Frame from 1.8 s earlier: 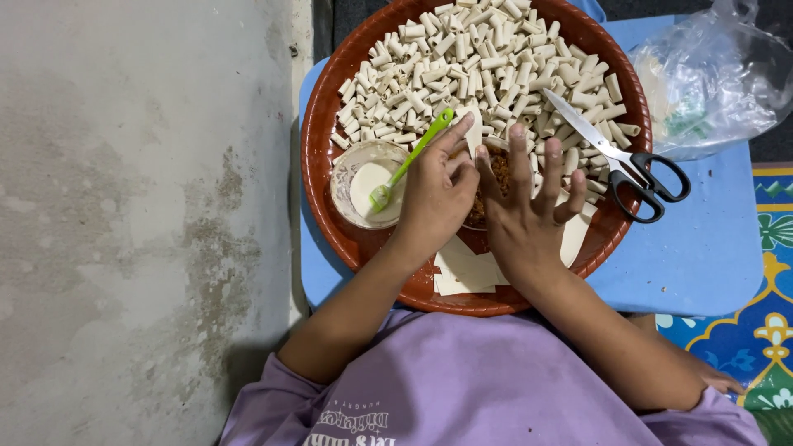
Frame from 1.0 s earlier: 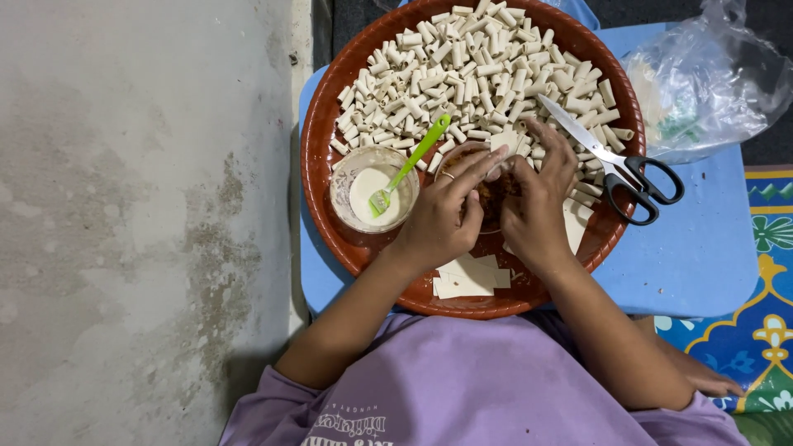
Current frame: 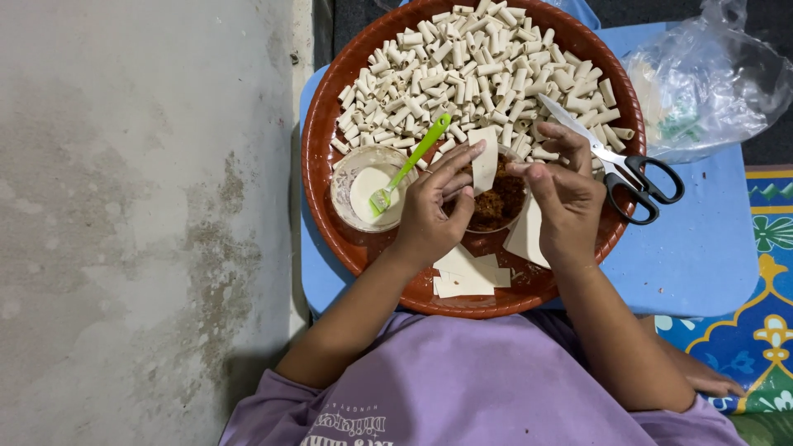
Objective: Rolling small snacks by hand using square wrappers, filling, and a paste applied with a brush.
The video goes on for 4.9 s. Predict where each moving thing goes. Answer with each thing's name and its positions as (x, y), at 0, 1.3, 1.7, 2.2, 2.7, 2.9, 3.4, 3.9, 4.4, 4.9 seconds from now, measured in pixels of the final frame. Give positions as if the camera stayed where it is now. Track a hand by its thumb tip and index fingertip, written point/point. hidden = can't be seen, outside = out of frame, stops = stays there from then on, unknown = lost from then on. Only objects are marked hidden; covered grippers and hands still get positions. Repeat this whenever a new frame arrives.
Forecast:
cream pastry wrapper: (483, 157) (446, 141) (443, 142) (444, 143) (445, 144) (445, 144) (445, 142) (446, 144) (377, 121) (308, 137)
left hand: (465, 190)/(480, 147) (435, 178)/(434, 137) (432, 178)/(430, 135) (433, 178)/(431, 135) (434, 179)/(432, 137) (434, 180)/(432, 138) (434, 179)/(434, 135) (434, 179)/(432, 136) (378, 162)/(358, 117) (328, 175)/(284, 142)
right hand: (529, 166)/(510, 163) (501, 267)/(493, 270) (499, 274)/(501, 272) (508, 263)/(498, 270) (500, 278)/(497, 285) (494, 281)/(498, 279) (501, 254)/(519, 286) (481, 284)/(489, 285) (482, 276)/(497, 284) (464, 286)/(467, 289)

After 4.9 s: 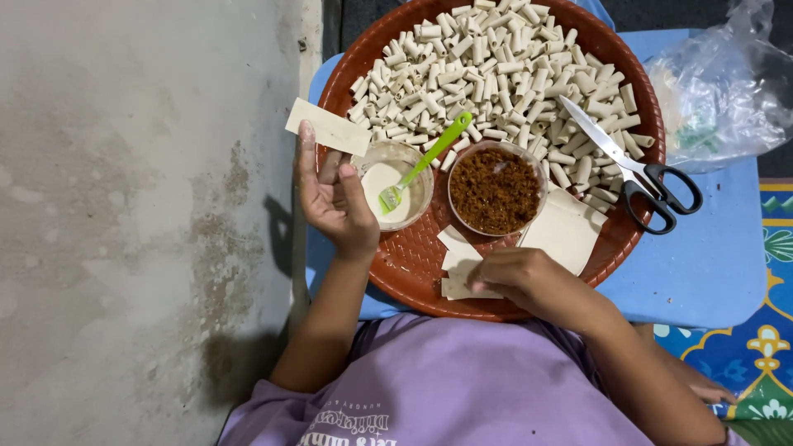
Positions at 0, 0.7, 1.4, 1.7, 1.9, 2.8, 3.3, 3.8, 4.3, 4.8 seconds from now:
cream pastry wrapper: (328, 128) (451, 127) (444, 136) (478, 153) (490, 160) (487, 156) (490, 164) stops
left hand: (347, 168)/(303, 132) (457, 180)/(428, 119) (450, 186)/(430, 130) (468, 196)/(468, 143) (483, 201)/(490, 150) (473, 185)/(486, 141) (483, 189)/(486, 146) (481, 188)/(478, 142) (475, 189)/(474, 145) (476, 193)/(476, 149)
right hand: (477, 288)/(480, 291) (517, 196)/(503, 181) (498, 217)/(484, 192) (496, 208)/(499, 197) (501, 213)/(507, 197) (510, 187)/(528, 171) (509, 184)/(509, 175) (508, 185)/(508, 161) (512, 195)/(508, 162) (508, 193)/(507, 180)

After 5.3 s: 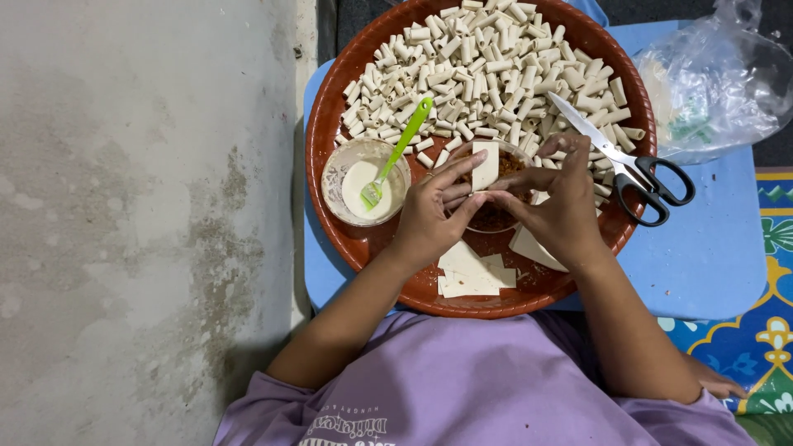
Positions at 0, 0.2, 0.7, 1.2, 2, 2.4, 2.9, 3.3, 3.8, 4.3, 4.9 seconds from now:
left hand: (479, 195)/(482, 153) (476, 191)/(479, 153) (469, 183)/(467, 150) (471, 184)/(474, 152) (481, 189)/(481, 163) (473, 179)/(475, 154) (480, 188)/(481, 160) (479, 185)/(478, 155) (469, 180)/(434, 134) (481, 186)/(436, 136) (477, 186)/(435, 139)
right hand: (502, 189)/(548, 153) (500, 190)/(545, 150) (496, 192)/(500, 183) (494, 193)/(546, 139) (497, 192)/(545, 138) (490, 193)/(495, 188) (491, 191)/(550, 137) (495, 190)/(561, 135) (492, 187)/(556, 133) (494, 184)/(550, 133) (478, 205)/(521, 142)

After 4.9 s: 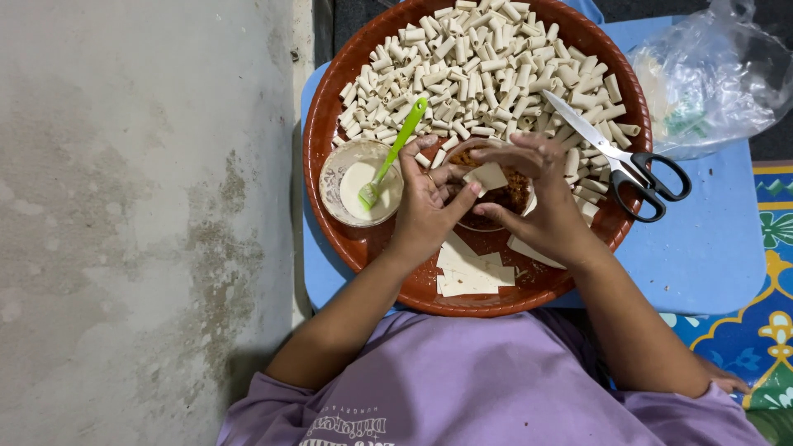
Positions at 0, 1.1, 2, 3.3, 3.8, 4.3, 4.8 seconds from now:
cream pastry wrapper: (486, 178) (358, 189) (375, 174) (379, 155) (386, 159) stops
green silicone brush: (394, 151) (394, 151) (418, 154) (491, 153) (492, 141) (498, 141) (498, 152)
small bowl of white paste: (362, 183) (362, 183) (400, 194) (397, 188) stops
left hand: (472, 186)/(430, 140) (371, 165)/(315, 146) (364, 178)/(329, 155) (371, 159)/(320, 141) (381, 163)/(327, 139) (388, 166)/(333, 137) (388, 167)/(335, 141)
right hand: (474, 204)/(514, 141) (484, 166)/(515, 103) (418, 154)/(424, 115) (511, 126)/(518, 135) (536, 118)/(540, 126) (542, 117)/(544, 125) (544, 130)/(546, 135)

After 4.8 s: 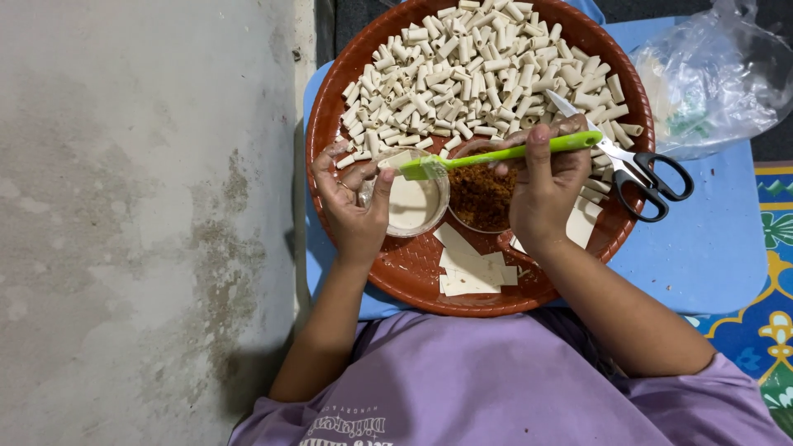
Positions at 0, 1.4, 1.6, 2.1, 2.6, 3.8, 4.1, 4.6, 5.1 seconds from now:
cream pastry wrapper: (394, 165) (393, 165) (399, 167) (483, 163) (489, 172) (480, 179) (477, 177) (476, 179) (476, 185)
green silicone brush: (501, 155) (465, 160) (449, 161) (476, 155) stops
left hand: (390, 170)/(337, 144) (389, 170)/(333, 148) (399, 170)/(341, 144) (472, 171)/(424, 144) (489, 187)/(432, 150) (474, 180)/(417, 142) (470, 174)/(413, 136) (468, 176)/(416, 135) (470, 178)/(421, 136)
right hand: (546, 132)/(548, 137) (473, 139)/(485, 139) (456, 153)/(490, 114) (489, 183)/(529, 146) (502, 175)/(546, 133) (493, 200)/(487, 167) (490, 202)/(482, 165) (492, 195)/(477, 162) (495, 190)/(472, 166)

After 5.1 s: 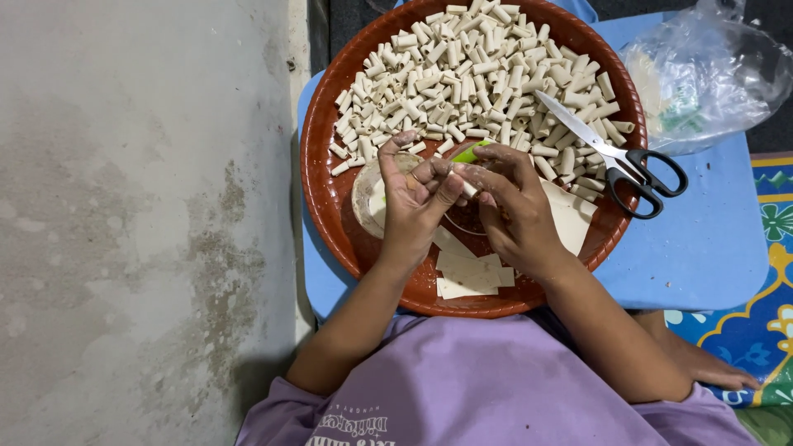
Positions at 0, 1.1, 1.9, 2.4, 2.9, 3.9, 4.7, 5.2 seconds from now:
cream pastry wrapper: hidden hidden (446, 245) (446, 245) (441, 239) (469, 231) (442, 174) (483, 229)
left hand: (457, 178)/(408, 137) (461, 186)/(406, 140) (451, 172)/(409, 126) (453, 179)/(446, 152) (455, 277)/(463, 254) (465, 226)/(466, 217) (439, 182)/(442, 164) (468, 238)/(483, 231)
right hand: (483, 189)/(458, 166) (498, 185)/(461, 172) (533, 180)/(504, 195) (545, 175)/(554, 162) (546, 171)/(561, 150) (517, 171)/(542, 145) (489, 208)/(489, 164) (498, 186)/(504, 153)

